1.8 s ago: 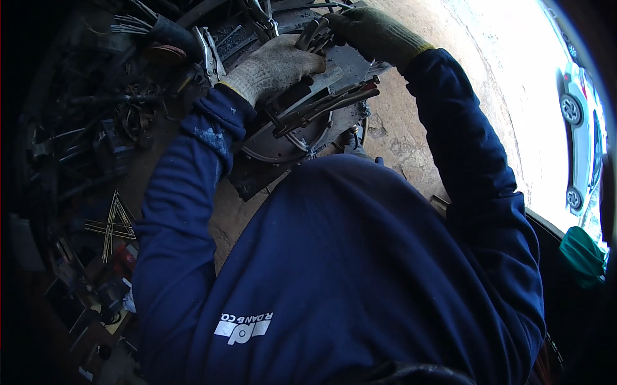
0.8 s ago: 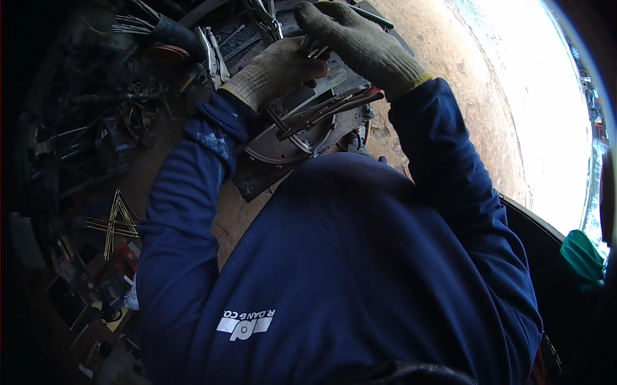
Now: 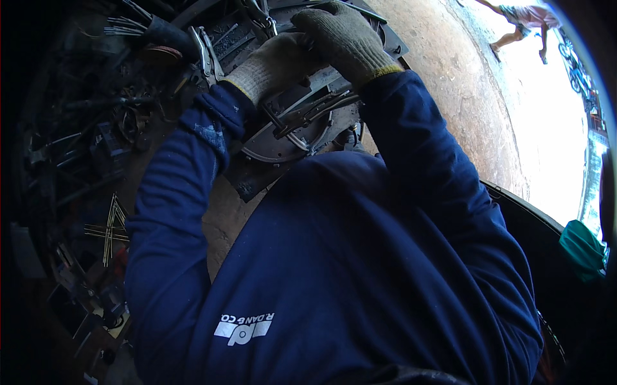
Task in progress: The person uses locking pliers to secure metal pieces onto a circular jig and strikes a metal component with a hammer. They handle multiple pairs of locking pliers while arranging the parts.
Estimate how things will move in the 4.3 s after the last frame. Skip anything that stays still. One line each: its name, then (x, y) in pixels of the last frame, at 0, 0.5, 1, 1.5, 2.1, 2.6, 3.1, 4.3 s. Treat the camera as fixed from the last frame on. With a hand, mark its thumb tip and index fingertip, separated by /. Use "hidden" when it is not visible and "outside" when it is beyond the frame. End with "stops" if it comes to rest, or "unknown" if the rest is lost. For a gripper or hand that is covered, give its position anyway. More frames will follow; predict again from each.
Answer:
steel locking pliers: (308, 44) (312, 38) (310, 39) (310, 44) (314, 42) (318, 42) (296, 65) (296, 65)
left hand: (328, 67)/(336, 54) (330, 61)/(319, 62) (325, 66)/(323, 63) (326, 67)/(321, 58) (335, 63)/(329, 57) (321, 62)/(311, 50) (240, 135)/(233, 124) (239, 95)/(235, 106)
right hand: (292, 22)/(299, 20) (325, 1)/(343, 34) (325, 19)/(329, 28) (293, 16)/(303, 19) (305, 13)/(308, 13) outside (440, 94)/(442, 90) (401, 138)/(399, 143)

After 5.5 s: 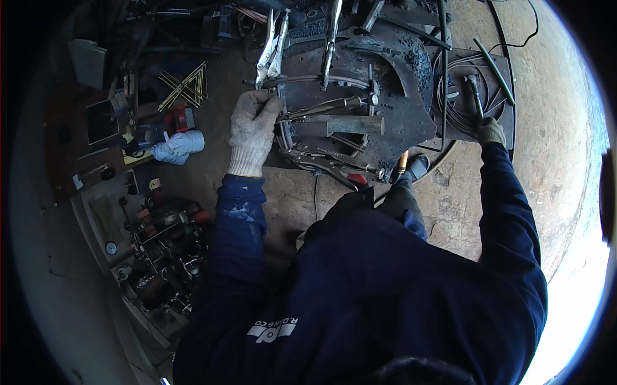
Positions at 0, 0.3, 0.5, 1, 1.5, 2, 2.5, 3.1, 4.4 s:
metal-handled hammer: (477, 100) (478, 98) (481, 96) (543, 157) (308, 135) (279, 128) (281, 121) (280, 124) (274, 133)
left hand: (277, 99)/(273, 96) (279, 99)/(274, 98) (279, 98)/(277, 96) (289, 117)/(281, 102) (303, 140)/(298, 113) (299, 150)/(300, 134) (300, 149)/(303, 133) stops
right hand: (480, 118)/(488, 119) (483, 117)/(487, 120) (486, 117)/(489, 116) (509, 183)/(516, 163) (292, 193)/(352, 170) (260, 189)/(309, 172) (261, 187)/(319, 175) (260, 186)/(315, 169) (258, 193)/(313, 173)

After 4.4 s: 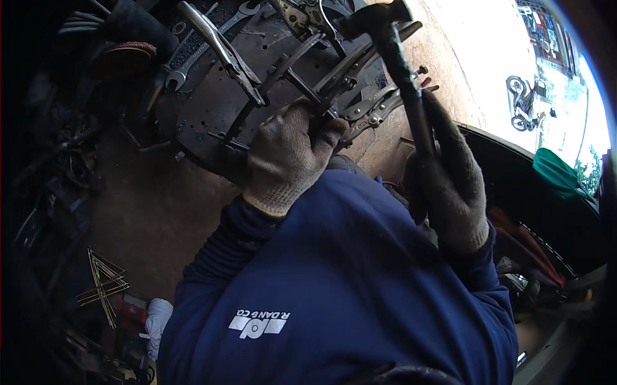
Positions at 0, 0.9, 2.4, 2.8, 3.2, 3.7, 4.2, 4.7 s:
red-tipped locking pliers: (381, 106) (381, 106) (381, 106) (381, 106) (381, 106) (337, 106) (330, 102) (356, 116)
metal-handled hammer: (407, 87) (361, 158) (342, 32) (321, 8) (376, 25) hidden hidden hidden
left hand: (347, 125)/(320, 117) (301, 70)/(286, 86) (253, 89)/(233, 96) (244, 101)/(222, 106) (268, 113)/(234, 110) (409, 75)/(401, 61) (394, 67)/(386, 63) (439, 141)/(440, 133)
right hand: (419, 169)/(422, 105) (389, 176)/(389, 152) (345, 46)/(344, 45) (330, 18)/(325, 8) (412, 49)/(385, 34) (417, 43)/(374, 44) (405, 42)/(380, 49) (440, 76)/(417, 81)

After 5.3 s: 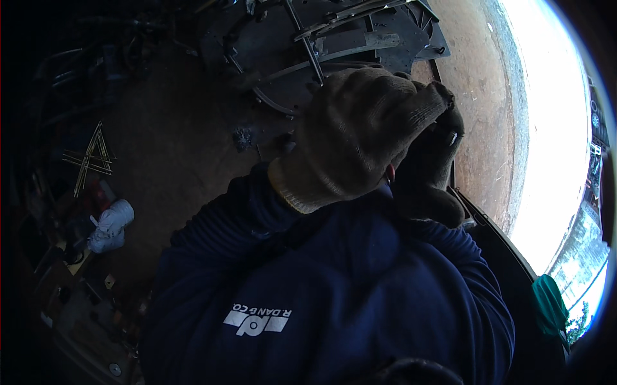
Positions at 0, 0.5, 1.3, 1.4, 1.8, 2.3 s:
red-tipped locking pliers: (390, 166) (403, 152) (369, 108) (366, 107) (365, 111) (365, 113)
left hand: (420, 136)/(442, 98) (403, 124)/(451, 86) (299, 79)/(289, 66) (308, 81)/(293, 69) (314, 74)/(301, 66) (305, 66)/(301, 58)
right hand: (448, 220)/(438, 88) (384, 157)/(482, 109) (369, 164)/(451, 118) (365, 164)/(441, 117) (323, 166)/(358, 114) (295, 163)/(290, 140)

